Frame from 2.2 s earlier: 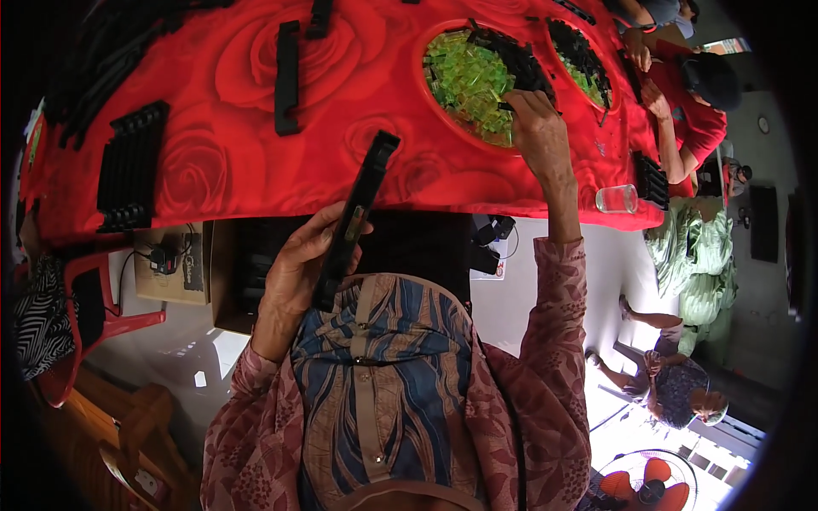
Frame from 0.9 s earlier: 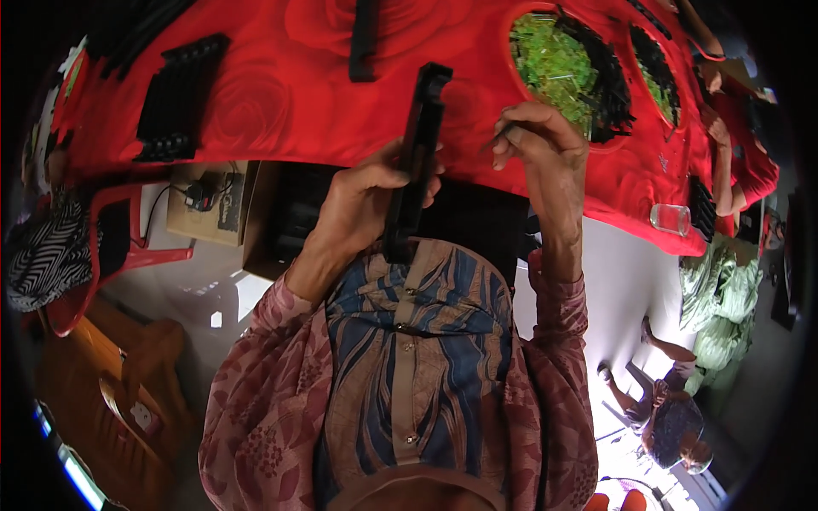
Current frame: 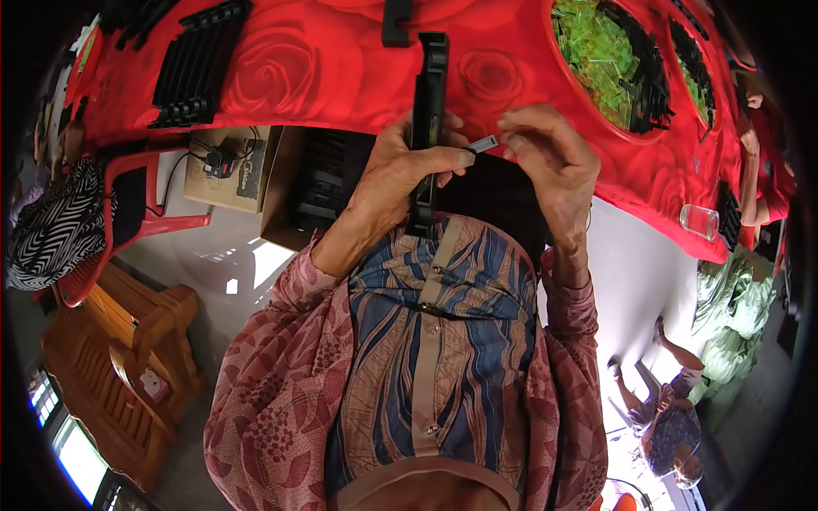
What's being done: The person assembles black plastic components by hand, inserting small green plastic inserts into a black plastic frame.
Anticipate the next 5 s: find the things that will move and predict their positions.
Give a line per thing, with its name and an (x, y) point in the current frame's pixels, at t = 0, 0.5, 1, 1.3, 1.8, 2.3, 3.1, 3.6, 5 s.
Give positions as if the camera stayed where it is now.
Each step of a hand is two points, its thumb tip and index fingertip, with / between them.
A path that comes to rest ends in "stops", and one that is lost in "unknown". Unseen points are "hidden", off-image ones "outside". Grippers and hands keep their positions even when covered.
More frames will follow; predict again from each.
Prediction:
long black plastic frame: (428, 132) (434, 116) (453, 163) (454, 160) (450, 161) (451, 158) (450, 154) (449, 149) (461, 148)
small black plastic insert: (482, 146) (478, 153) (508, 149) (488, 163) (455, 156) (453, 159) (448, 158) (449, 153) (468, 145)
left hand: (468, 158)/(456, 124) (470, 161)/(450, 127) (443, 139)/(473, 158) (425, 157)/(456, 165) (423, 155)/(448, 158) (426, 153)/(450, 158) (440, 176)/(444, 161) (431, 165)/(428, 152) (447, 162)/(445, 165)
right hand: (512, 141)/(511, 119) (493, 156)/(498, 135) (531, 149)/(534, 131) (516, 150)/(513, 137) (476, 148)/(473, 138) (471, 144)/(469, 134) (469, 146)/(459, 127) (471, 145)/(459, 127) (488, 131)/(501, 101)

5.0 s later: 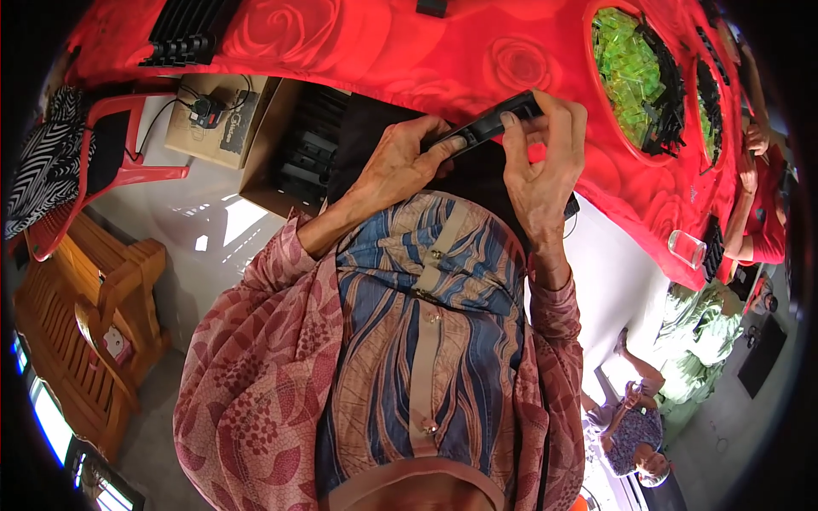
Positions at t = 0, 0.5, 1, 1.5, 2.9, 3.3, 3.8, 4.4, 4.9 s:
long black plastic frame: (476, 132) (469, 132) (469, 128) (468, 122) (480, 136) (474, 154) (471, 156) (491, 151) (472, 94)
left hand: (456, 143)/(451, 146) (455, 138)/(449, 145) (461, 134)/(450, 150) (450, 134)/(443, 152) (459, 142)/(454, 147) (461, 162)/(466, 150) (455, 170)/(463, 159) (477, 162)/(480, 148) (471, 88)/(484, 104)
right hand: (509, 120)/(531, 93) (497, 120)/(521, 91) (495, 123)/(523, 90) (476, 124)/(511, 90) (511, 127)/(540, 102) (494, 161)/(505, 132) (494, 165)/(504, 150) (515, 152)/(515, 123) (521, 153)/(532, 141)

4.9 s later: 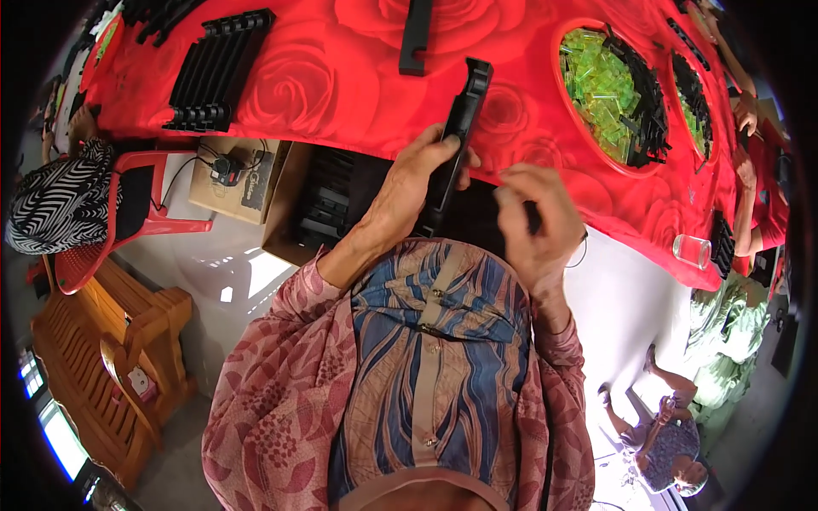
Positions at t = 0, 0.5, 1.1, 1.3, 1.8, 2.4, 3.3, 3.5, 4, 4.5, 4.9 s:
long black plastic frame: (455, 144) (447, 134) (446, 140) (444, 141) (448, 138) (441, 138) (438, 135) (450, 136) (449, 141) (466, 154) (467, 162)
left hand: (452, 140)/(468, 151) (423, 123)/(461, 121) (437, 128)/(465, 128) (441, 135)/(463, 128) (446, 137)/(459, 130) (439, 136)/(448, 131) (438, 136)/(438, 113) (439, 131)/(429, 99) (424, 126)/(454, 124) (455, 156)/(468, 143) (457, 164)/(468, 149)
right hand: (503, 192)/(510, 179) (449, 220)/(456, 195) (463, 214)/(453, 173) (462, 212)/(450, 173) (459, 215)/(454, 178) (445, 221)/(442, 194) (451, 218)/(444, 190) (450, 221)/(444, 191) (428, 230)/(438, 192) (482, 171)/(493, 137) (480, 177)/(490, 153)

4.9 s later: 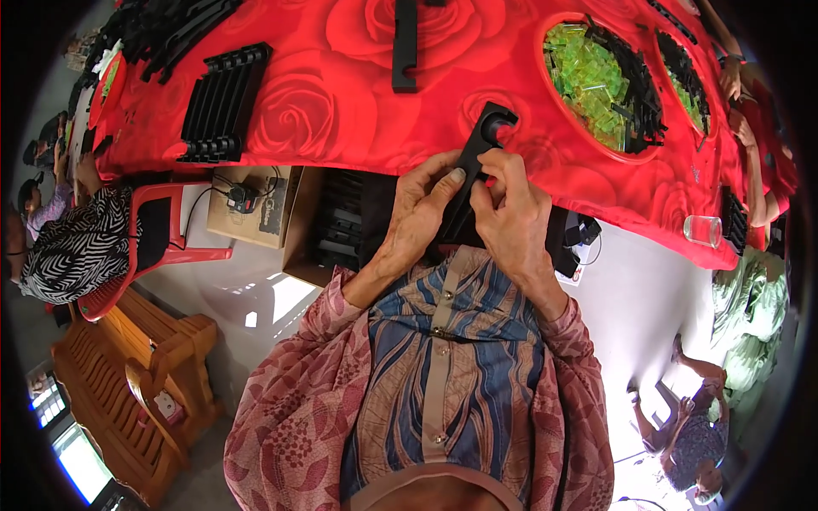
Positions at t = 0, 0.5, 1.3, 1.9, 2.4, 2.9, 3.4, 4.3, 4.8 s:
long black plastic frame: (468, 170) (454, 171) (424, 163) (490, 223) (486, 205) (410, 143) (258, 97) (257, 97) (249, 97)
left hand: (459, 173)/(469, 157) (438, 154)/(457, 148) (431, 190)/(416, 144) (481, 246)/(483, 207) (470, 242)/(476, 224) (402, 182)/(387, 155) (272, 123)/(255, 112) (272, 111)/(241, 95) (256, 114)/(236, 95)
right hand: (482, 183)/(488, 158) (476, 185)/(488, 160) (486, 214)/(487, 196) (514, 201)/(522, 177) (524, 183)/(536, 163) (465, 169)/(472, 142) (480, 187)/(479, 166) (471, 191)/(472, 176) (472, 191)/(471, 178)

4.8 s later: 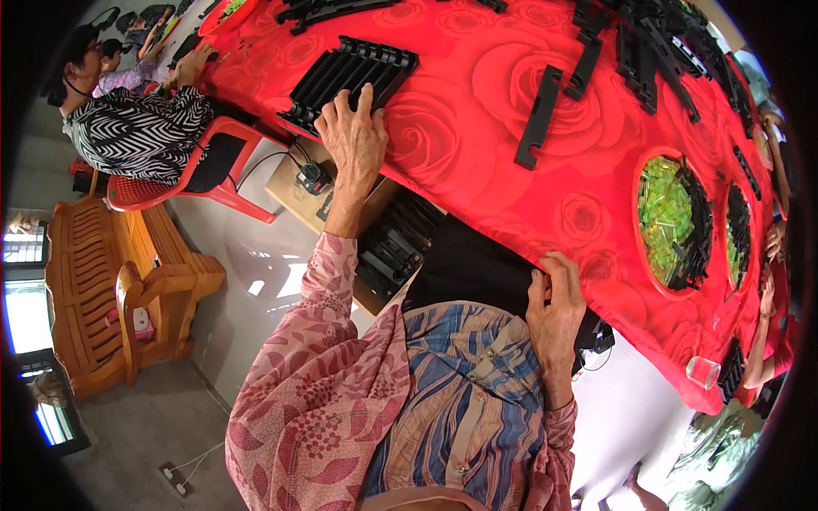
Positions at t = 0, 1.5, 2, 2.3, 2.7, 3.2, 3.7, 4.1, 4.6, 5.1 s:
long black plastic frame: (382, 96) (359, 91) stops
long black plastic frame: (538, 116) (538, 116) (528, 138) (518, 164) (532, 195) (521, 204) (526, 204) (527, 209) (526, 210) (541, 218)
left hand: (378, 114)/(368, 87) (538, 147)/(515, 111) (519, 148)/(513, 130) (504, 180)/(500, 163) (522, 227)/(531, 206) (516, 243)/(533, 196) (514, 190)/(538, 200) (518, 196)/(538, 204) (515, 196)/(540, 204) (531, 201)/(556, 212)
right hand: (539, 274)/(544, 263) (532, 274)/(542, 263) (532, 275)/(540, 265) (530, 274)/(538, 263) (539, 288)/(544, 279) (589, 307)/(593, 300) (666, 284)/(667, 278) (652, 271)/(653, 264) (637, 258)/(648, 236) (644, 267)/(645, 250)

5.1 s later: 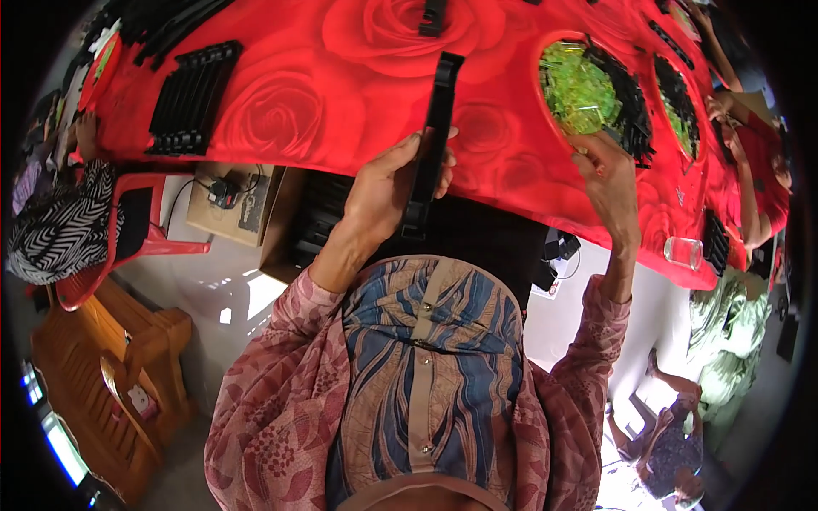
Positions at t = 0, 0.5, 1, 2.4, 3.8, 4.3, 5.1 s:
long black plastic frame: (432, 144) (445, 139) (454, 136) (458, 138) (450, 174) (437, 152) (458, 186)
small translucent green insert: (574, 151) (553, 155) (464, 134) (451, 145) (445, 174) hidden hidden
left hand: (410, 131)/(449, 133) (423, 132)/(442, 134) (433, 137)/(441, 138) (439, 142)/(446, 143) (428, 156)/(455, 164) (421, 173)/(439, 146) (433, 205)/(426, 164)
right hand: (575, 160)/(570, 141) (567, 150)/(570, 135) (476, 133)/(481, 123) (460, 148)/(467, 140) (505, 158)/(526, 128) (456, 206)/(477, 183) (478, 217)/(470, 184)

